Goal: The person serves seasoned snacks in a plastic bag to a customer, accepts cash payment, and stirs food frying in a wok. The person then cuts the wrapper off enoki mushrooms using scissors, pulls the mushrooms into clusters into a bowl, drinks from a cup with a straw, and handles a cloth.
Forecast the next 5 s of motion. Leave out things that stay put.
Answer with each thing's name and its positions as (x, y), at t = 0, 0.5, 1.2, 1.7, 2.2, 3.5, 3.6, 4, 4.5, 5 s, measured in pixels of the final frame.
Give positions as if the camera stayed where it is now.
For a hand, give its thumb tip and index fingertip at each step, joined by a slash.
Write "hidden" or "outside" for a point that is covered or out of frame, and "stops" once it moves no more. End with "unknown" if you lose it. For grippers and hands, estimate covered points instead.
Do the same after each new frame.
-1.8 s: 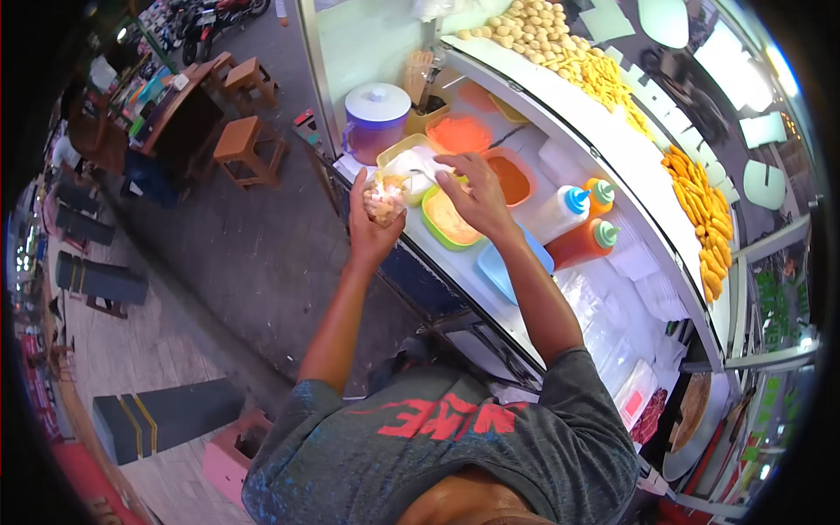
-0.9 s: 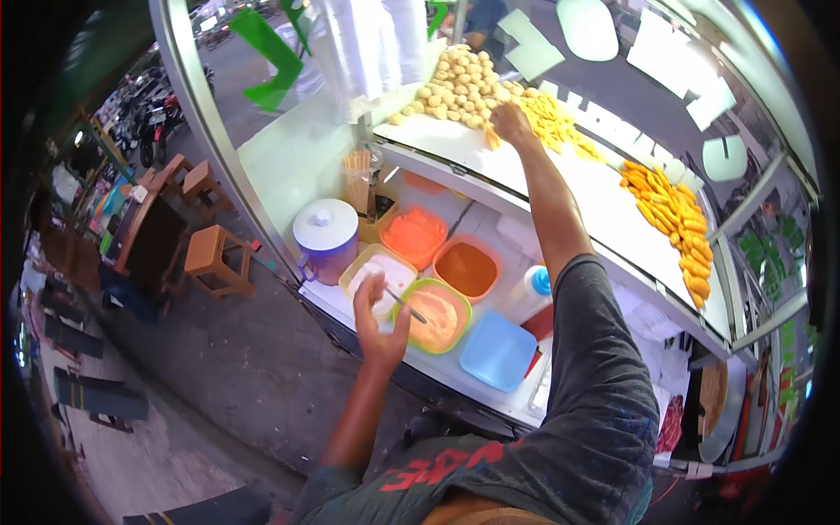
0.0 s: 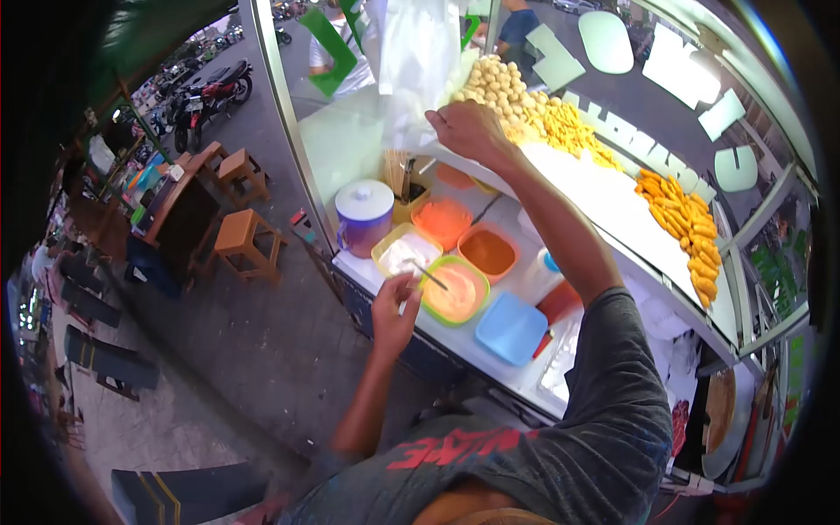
small clear bag of seasoned snacks: (516, 133) (516, 133) (516, 133) (516, 133) (516, 133) (516, 133) (516, 133) (526, 127) (541, 210) (548, 406)
translucent plastic carrier bag: (417, 79) (496, 395) (472, 439) (543, 430) (524, 437) (475, 230) (460, 238) (449, 266) (563, 321) (551, 420)
left hand: (417, 292)/(410, 274) (444, 363)/(490, 361) (481, 429)/(476, 411) (556, 435)/(552, 429) (531, 439)/(526, 434) (433, 251)/(453, 232) (418, 250)/(435, 228) (405, 279)/(426, 259) (530, 345)/(544, 312) (532, 428)/(573, 403)
right hand: (434, 115)/(453, 129) (551, 390)/(550, 374) (674, 430)/(677, 431) (535, 453)/(541, 456) (534, 437)/(538, 442) (495, 169)/(487, 165) (509, 129)/(515, 123) (524, 105)/(529, 111) (589, 172)/(584, 176) (573, 394)/(576, 393)

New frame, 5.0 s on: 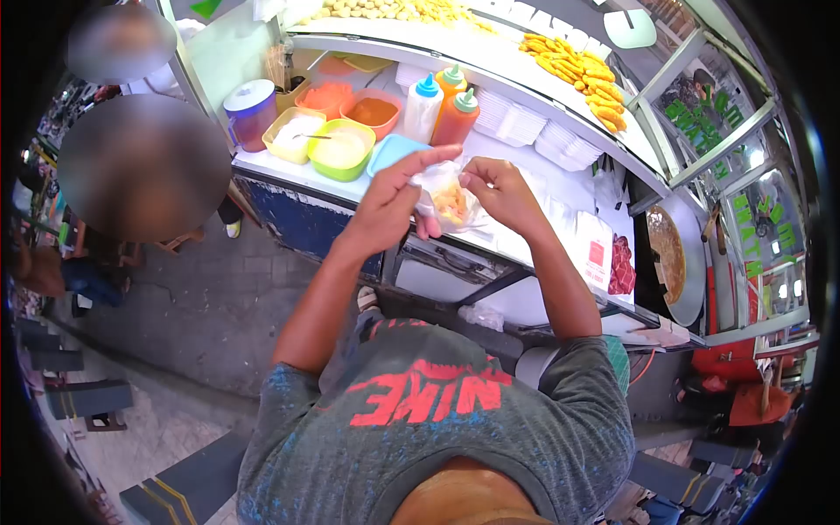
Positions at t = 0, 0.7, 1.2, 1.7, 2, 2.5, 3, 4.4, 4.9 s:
small clear bag of seasoned snacks: (449, 202) (330, 194) (263, 197) (258, 168) (283, 156) (325, 179) (321, 236) (204, 267) (191, 268)
translucent plastic carrier bag: (446, 197) (320, 185) (251, 167) (251, 142) (275, 136) (324, 166) (326, 223) (183, 254) (170, 264)
wooden skewer: hidden hidden hidden (276, 46) outside hidden hidden hidden hidden
pink banknote: hidden hidden (186, 223) (186, 223) (186, 223) (186, 223) (186, 223) (253, 256) (226, 277)
left hand: (419, 192)/(452, 155) (347, 218)/(311, 179) (284, 208)/(261, 188) (284, 177)/(252, 158) (300, 172)/(263, 145) (359, 203)/(318, 164) (355, 260)/(335, 201) (215, 289)/(224, 268) (210, 279)/(217, 252)
right hand: (465, 174)/(470, 178) (342, 160)/(340, 146) (269, 52)/(275, 53) (270, 29)/(275, 30) outside (344, 143)/(314, 97) (303, 167)/(241, 142) (227, 286)/(223, 271) (256, 268)/(251, 235)

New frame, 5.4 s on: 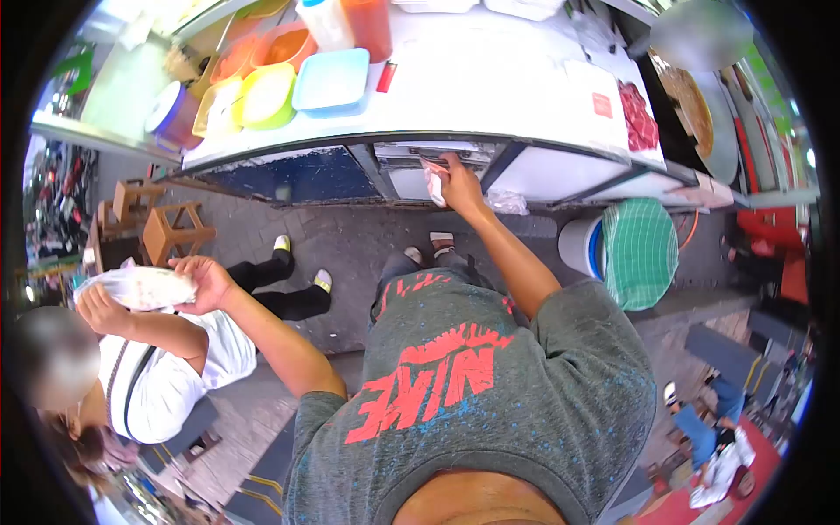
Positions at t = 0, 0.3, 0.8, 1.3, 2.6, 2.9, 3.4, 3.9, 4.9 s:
small clear bag of seasoned snacks: (155, 286) (113, 247) hidden hidden hidden hidden hidden hidden hidden
translucent plastic carrier bag: (139, 287) (108, 248) hidden hidden hidden hidden hidden hidden hidden
pink banknote: (434, 184) (429, 226) (441, 144) hidden hidden hidden hidden hidden hidden
metal cash drawer: (430, 157) (431, 176) (421, 189) (443, 157) (432, 152) stops
left hand: (173, 308)/(168, 265) (297, 232)/(308, 223) (419, 226)/(426, 228) (434, 147)/(441, 151) (601, 47)/(601, 47) (670, 121)/(664, 130) (601, 158)/(597, 162) (689, 246)/(676, 241) (672, 238)/(672, 236)
right hand: (440, 169)/(443, 157) (436, 220)/(436, 210) (455, 179)/(466, 158) (515, 298)/(519, 287) (623, 321)/(619, 325) (683, 230)/(680, 221) (685, 169)/(683, 179) (699, 236)/(676, 233) (686, 210)/(679, 203)

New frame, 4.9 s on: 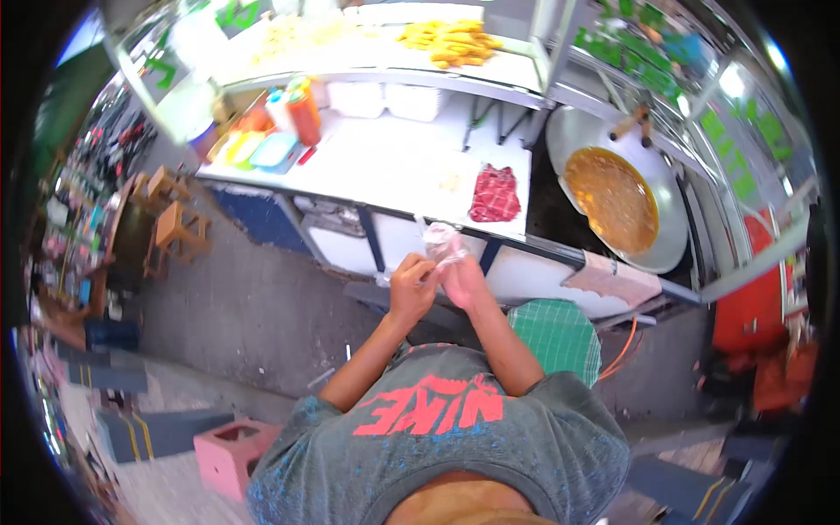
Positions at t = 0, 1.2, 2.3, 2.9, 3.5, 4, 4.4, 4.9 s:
long metal spatula: hidden (712, 176) (685, 141) (690, 122) (667, 235) (650, 235) (632, 190) (662, 222)
left hand: (439, 269)/(437, 266) (491, 288)/(486, 275) (392, 300)/(382, 311) (400, 289)/(392, 298) (390, 294)/(383, 302) (365, 332)/(361, 339) (376, 308)/(372, 315) (370, 321)/(367, 328)
right hand: (450, 238)/(441, 231) (502, 235)/(472, 224) (709, 167)/(715, 175) (717, 171)/(719, 161) (702, 252)/(701, 254) (678, 257)/(676, 257) (645, 213)/(646, 216) (674, 250)/(673, 253)

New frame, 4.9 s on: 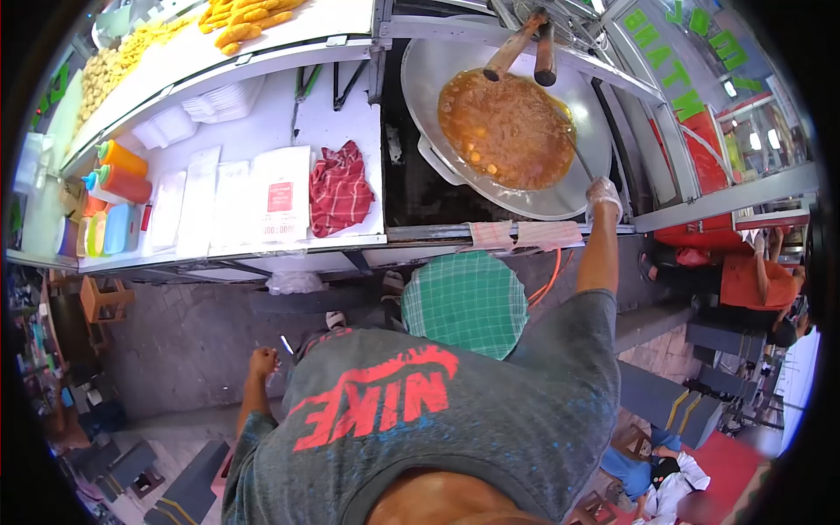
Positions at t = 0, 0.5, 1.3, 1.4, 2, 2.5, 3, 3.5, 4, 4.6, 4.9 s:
long metal spatula: (577, 152) (523, 178) (498, 176) (482, 150) (577, 125) (550, 189) (551, 175) (589, 171) (574, 183) (607, 98) (586, 59)
pair of wooden-handled wire strainers: (534, 31) (534, 31) (534, 31) (534, 31) (534, 31) (534, 31) (534, 31) (534, 31) (536, 26) outside (541, 16)
left hand: (274, 349)/(275, 356) (278, 328)/(278, 337) (284, 317)/(283, 326) (285, 319)/(284, 329) (277, 350)/(279, 357) (282, 339)/(284, 347) (287, 317)/(287, 328) (469, 196)/(458, 168) (538, 71)/(502, 25) (548, 55)/(515, 7) (533, 63)/(512, 13)
right hand: (596, 186)/(595, 187) (549, 207)/(552, 202) (557, 251)/(552, 234) (530, 217)/(527, 202) (586, 161)/(586, 162) (569, 214)/(569, 212) (571, 253)/(578, 237) (595, 278)/(605, 261) (583, 278)/(592, 265) (638, 182)/(634, 177) (648, 96)/(637, 94)

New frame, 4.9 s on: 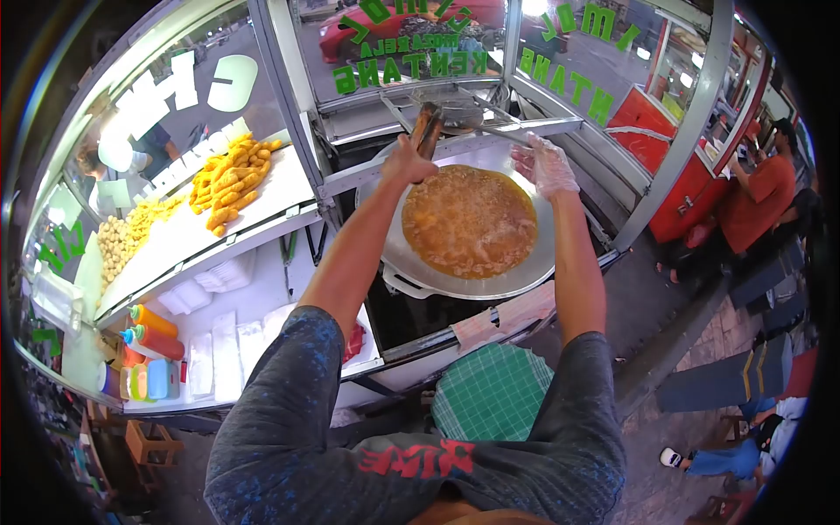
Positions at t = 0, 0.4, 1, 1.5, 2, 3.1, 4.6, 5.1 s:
pair of wooden-handled wire strainers: (428, 122) (423, 125) (414, 138) (414, 138) (414, 138) hidden hidden hidden
left hand: (434, 170)/(404, 135) (432, 151)/(390, 134) (417, 420)/(395, 386) (312, 480)/(306, 478) (312, 514)/(316, 516) (216, 475)/(222, 477) (207, 454)/(211, 457) (239, 454)/(243, 457)
right hand: (530, 135)/(526, 139) (564, 157)/(554, 159) (426, 328)/(411, 308) (276, 397)/(273, 389) (210, 426)/(216, 422) unknown

